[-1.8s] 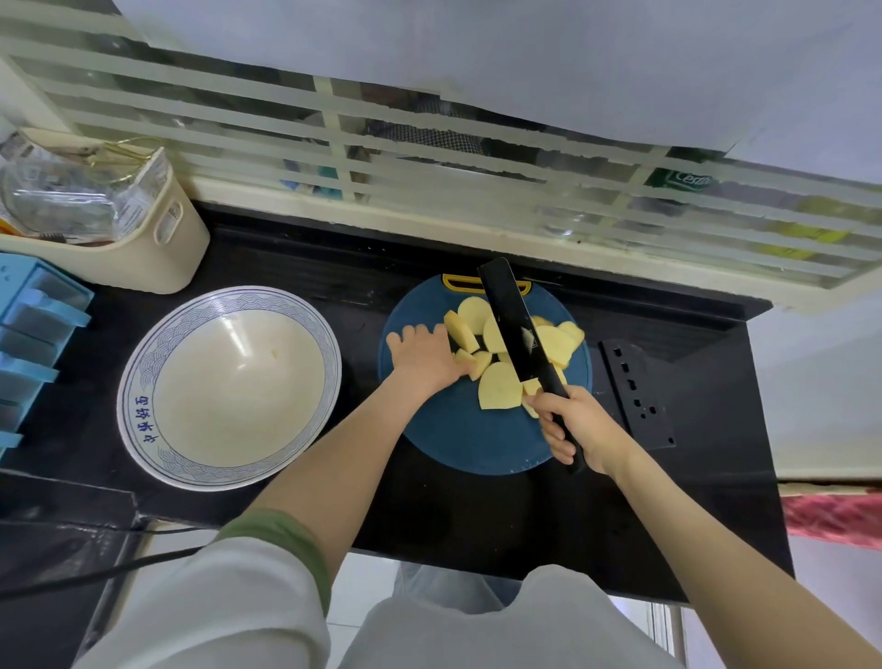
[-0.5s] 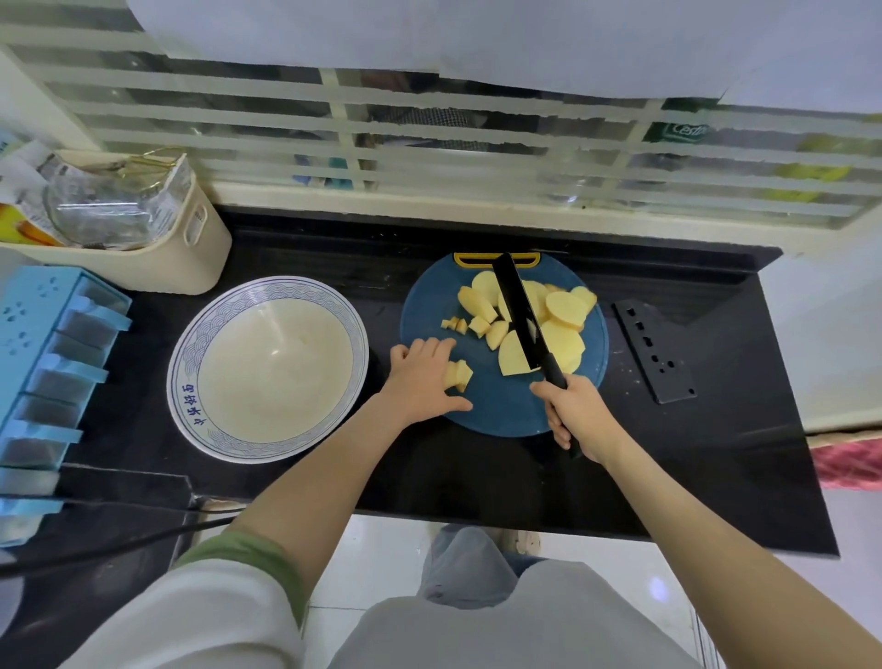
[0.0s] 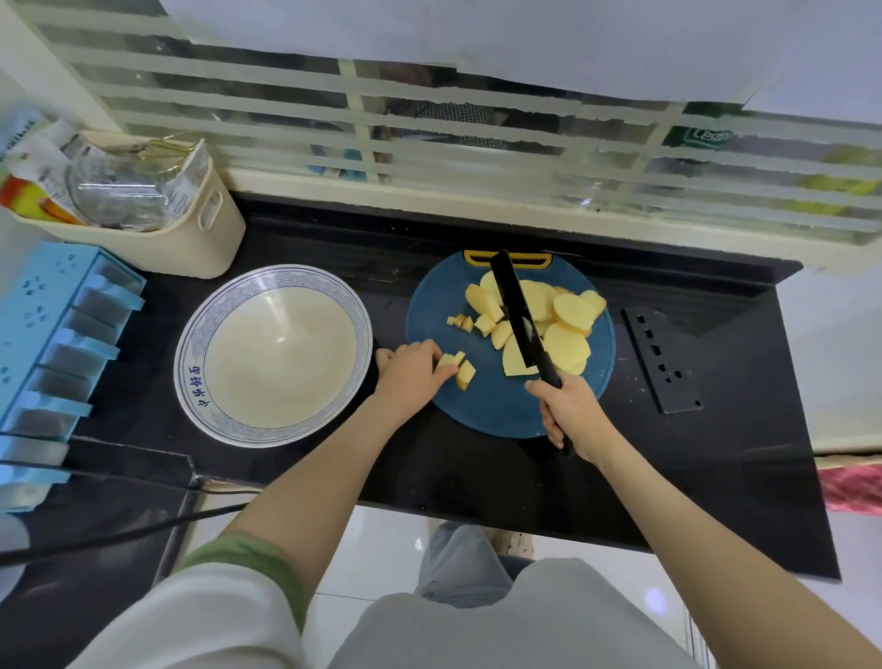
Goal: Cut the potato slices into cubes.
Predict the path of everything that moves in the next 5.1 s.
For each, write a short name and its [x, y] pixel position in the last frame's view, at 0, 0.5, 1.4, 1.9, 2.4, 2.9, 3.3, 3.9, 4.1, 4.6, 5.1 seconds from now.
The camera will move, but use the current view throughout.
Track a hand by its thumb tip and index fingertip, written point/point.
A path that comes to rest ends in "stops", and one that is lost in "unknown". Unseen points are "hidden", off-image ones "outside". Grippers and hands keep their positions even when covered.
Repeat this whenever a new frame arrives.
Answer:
black kitchen knife: [525, 328] [525, 323] [527, 322] [529, 324] [520, 323] [525, 320] [525, 323] [501, 340] [501, 340] [495, 353] [494, 367]
bunch of potato strips: [455, 366] [464, 367] [461, 368] [466, 377] [459, 369] [472, 376] [463, 371] [448, 363] [450, 361] [452, 363] [470, 368]
left hand: [455, 357]/[439, 355] [446, 370]/[442, 365] [466, 373]/[462, 347] [453, 383]/[449, 336] [455, 365]/[444, 345] [473, 387]/[467, 353] [466, 397]/[461, 380] [446, 371]/[440, 356] [450, 378]/[440, 357] [445, 381]/[436, 365] [463, 392]/[452, 378]
right hand: [529, 385]/[540, 397] [532, 378]/[545, 393] [534, 379]/[546, 391] [535, 380]/[545, 393] [524, 378]/[537, 392] [527, 376]/[543, 389] [527, 377]/[539, 392] [513, 390]/[526, 404] [511, 390]/[527, 404] [510, 399]/[525, 414] [510, 414]/[520, 430]

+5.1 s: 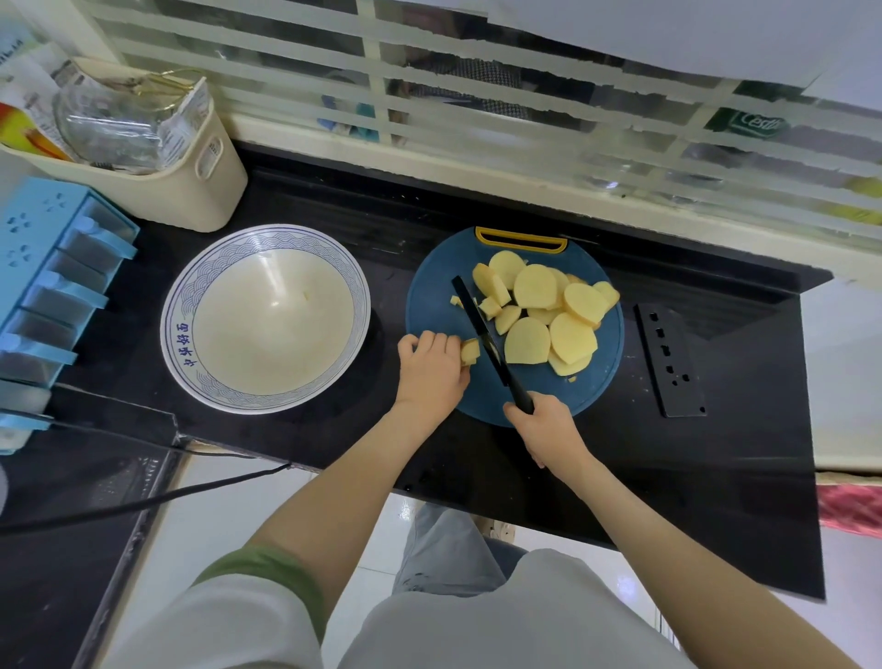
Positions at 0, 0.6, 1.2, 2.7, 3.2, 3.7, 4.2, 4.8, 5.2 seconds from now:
black kitchen knife: [495, 353] [495, 347] [480, 345] [485, 346] [472, 350] [466, 358] [462, 349] [491, 348] [507, 336]
pile of potato cubes: [458, 301] [458, 301] [458, 301] [458, 301] [458, 301] [458, 301] [458, 301] [458, 301] [487, 317]
left hand: [460, 376]/[450, 360] [468, 359]/[455, 340] [455, 347]/[455, 346] [457, 346]/[451, 349] [454, 346]/[451, 363] [451, 355]/[450, 368] [449, 352]/[448, 366] [423, 286]/[424, 292] [485, 312]/[486, 293]
right hand: [507, 403]/[516, 420] [505, 398]/[514, 417] [487, 397]/[496, 416] [497, 403]/[505, 414] [487, 406]/[494, 418] [486, 410]/[489, 425] [484, 404]/[492, 412] [503, 378]/[514, 394] [538, 359]/[551, 371]

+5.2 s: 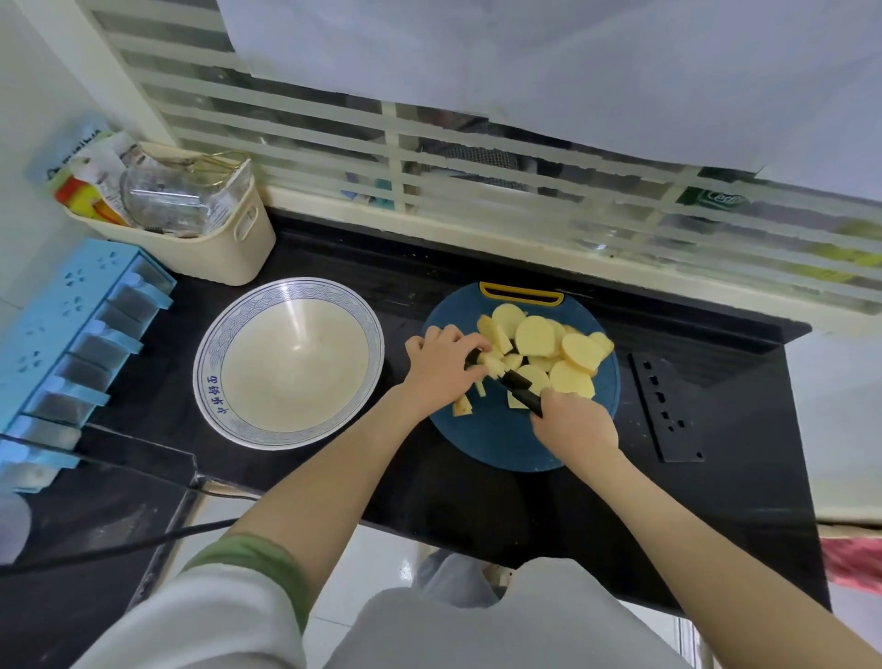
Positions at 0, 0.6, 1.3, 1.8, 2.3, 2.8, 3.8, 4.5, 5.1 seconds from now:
black kitchen knife: [510, 382] [510, 395] [518, 399] [539, 399] [527, 402] [531, 405] [535, 393] [538, 338] [527, 322]
bunch of potato strips: [462, 406] [462, 406] [462, 406] [465, 400] [478, 406] [491, 428] [474, 397] stops
pile of potato cubes: [491, 364] [480, 359] [472, 358] [472, 358] [472, 358] [472, 358] [472, 358] [481, 356] [490, 353]
left hand: [488, 359]/[489, 342] [472, 354]/[463, 340] [435, 359]/[434, 355] [472, 405]/[455, 394] [483, 417]/[468, 392] [487, 439]/[497, 416] [477, 396]/[447, 384] [487, 377]/[491, 358] [482, 349]/[472, 349]
right hand: [539, 403]/[551, 415] [541, 414]/[559, 412] [561, 425]/[576, 433] [565, 438]/[584, 455] [547, 439]/[564, 456] [549, 445]/[561, 464] [544, 440]/[553, 459] [542, 384]/[554, 403] [530, 368]/[540, 386]

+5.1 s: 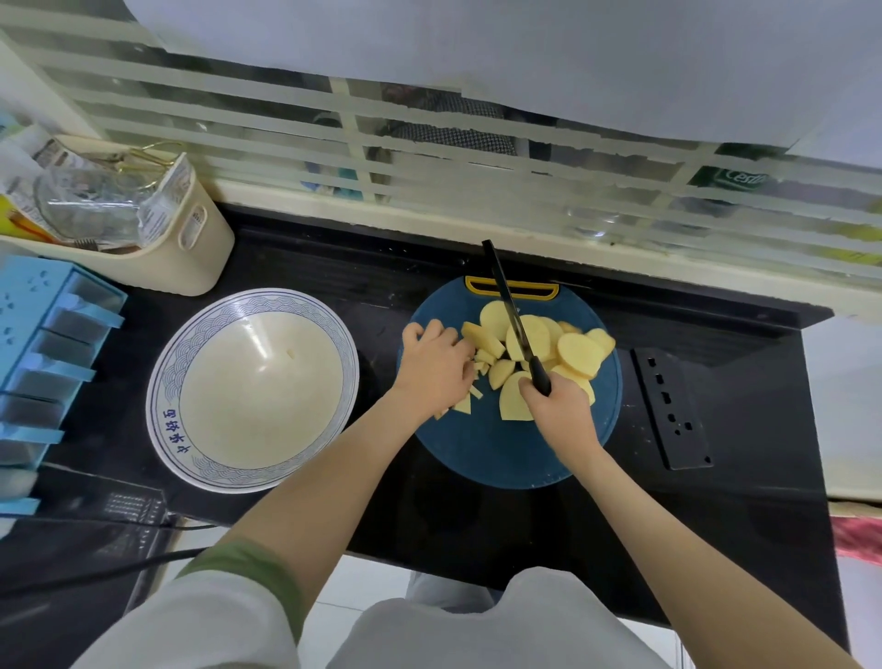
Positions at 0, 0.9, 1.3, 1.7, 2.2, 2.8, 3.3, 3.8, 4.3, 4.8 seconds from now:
black kitchen knife: [518, 328] [538, 340] [557, 351] [548, 413] [534, 484] [532, 488] [540, 430] [531, 373] [522, 374] [525, 393]
thick potato slice: [482, 339] [486, 341] [491, 342] [493, 451] stops
pile of potato cubes: [478, 364] [466, 389] [466, 389] [466, 389] [466, 389] [466, 389] [461, 366] [467, 350] [471, 338] [448, 349]
left hand: [470, 358]/[459, 356] [468, 351]/[469, 320] [481, 345]/[470, 344] [494, 419]/[489, 414] [492, 464]/[477, 419] [502, 468]/[482, 422] [480, 403]/[493, 360] [469, 366]/[462, 336] [473, 342]/[456, 319] [497, 485]/[478, 424]
right hand: [523, 379]/[534, 401] [540, 388]/[548, 412] [557, 401]/[569, 426] [543, 459]/[559, 484] [534, 527]/[538, 548] [529, 535]/[526, 553] [530, 479]/[536, 505] [521, 416]/[528, 446] [514, 413]/[524, 442] [520, 440]/[525, 465]

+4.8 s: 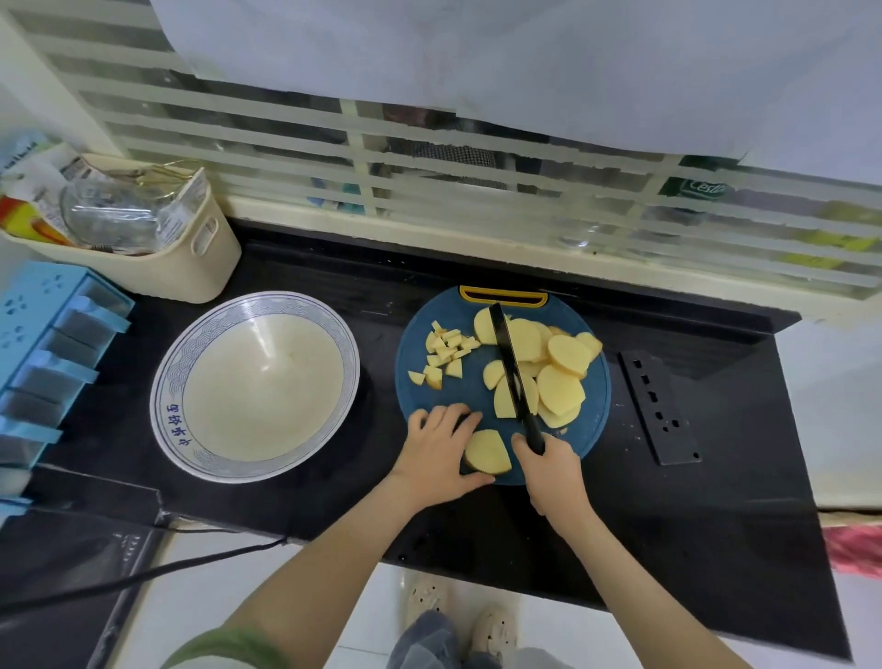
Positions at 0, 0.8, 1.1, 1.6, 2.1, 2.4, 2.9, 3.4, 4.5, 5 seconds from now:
black kitchen knife: [518, 389] [501, 455] [501, 457] [494, 460] [490, 454] [492, 455] [490, 470] [486, 461] [480, 465] [482, 468]
thick potato slice: [487, 451] [469, 434] [471, 433] [469, 432] [468, 433] [469, 432] [469, 432] [469, 432] [460, 434] [459, 434]
left hand: [493, 480]/[474, 424] [475, 443]/[457, 406] [473, 437]/[460, 399] [470, 436]/[454, 404] [470, 436]/[455, 401] [469, 438]/[454, 404] [469, 437]/[453, 409] [466, 435]/[450, 407] [449, 427]/[443, 425] [448, 429]/[446, 430]
right hand: [515, 435]/[520, 458] [505, 502]/[510, 520] [506, 506]/[506, 519] [501, 509]/[501, 524] [496, 505]/[499, 520] [496, 509]/[494, 526] [494, 525]/[493, 540] [493, 514]/[496, 527] [486, 520]/[490, 528] [488, 527]/[485, 544]

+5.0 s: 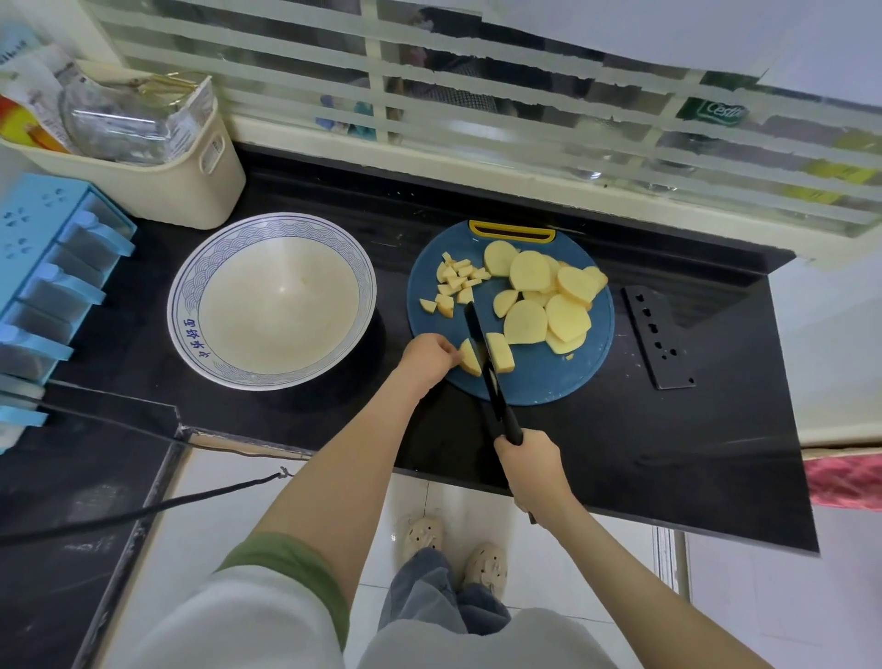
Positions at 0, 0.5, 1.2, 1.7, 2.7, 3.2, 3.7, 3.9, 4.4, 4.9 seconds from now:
black kitchen knife: [493, 386] [487, 387] [502, 373] [517, 371] [514, 359] [517, 345] [530, 369] [533, 374] [536, 405] [538, 412]
thick potato slice: [471, 356] [466, 358] [482, 345] [482, 345] [474, 335] [456, 332] [472, 316] stops
thick potato strip: [500, 352] [500, 352] [500, 352] [500, 352] [500, 352] [500, 352] [500, 352] [500, 352] [508, 368] [502, 353]
left hand: [460, 353]/[457, 356] [458, 352]/[458, 357] [458, 351]/[454, 353] [444, 322]/[465, 332] [460, 307]/[501, 324] [458, 305]/[479, 320] [480, 317]/[476, 320] [442, 318]/[443, 313] [512, 366]/[519, 351] [487, 321]/[475, 316]
right hand: [499, 439]/[496, 453] [495, 434]/[497, 445] [504, 426]/[510, 434] [509, 423]/[535, 441] [510, 406]/[534, 429] [507, 396]/[532, 420] [548, 411]/[551, 431] [558, 417]/[564, 434] [564, 431]/[575, 429] [571, 438]/[585, 444]

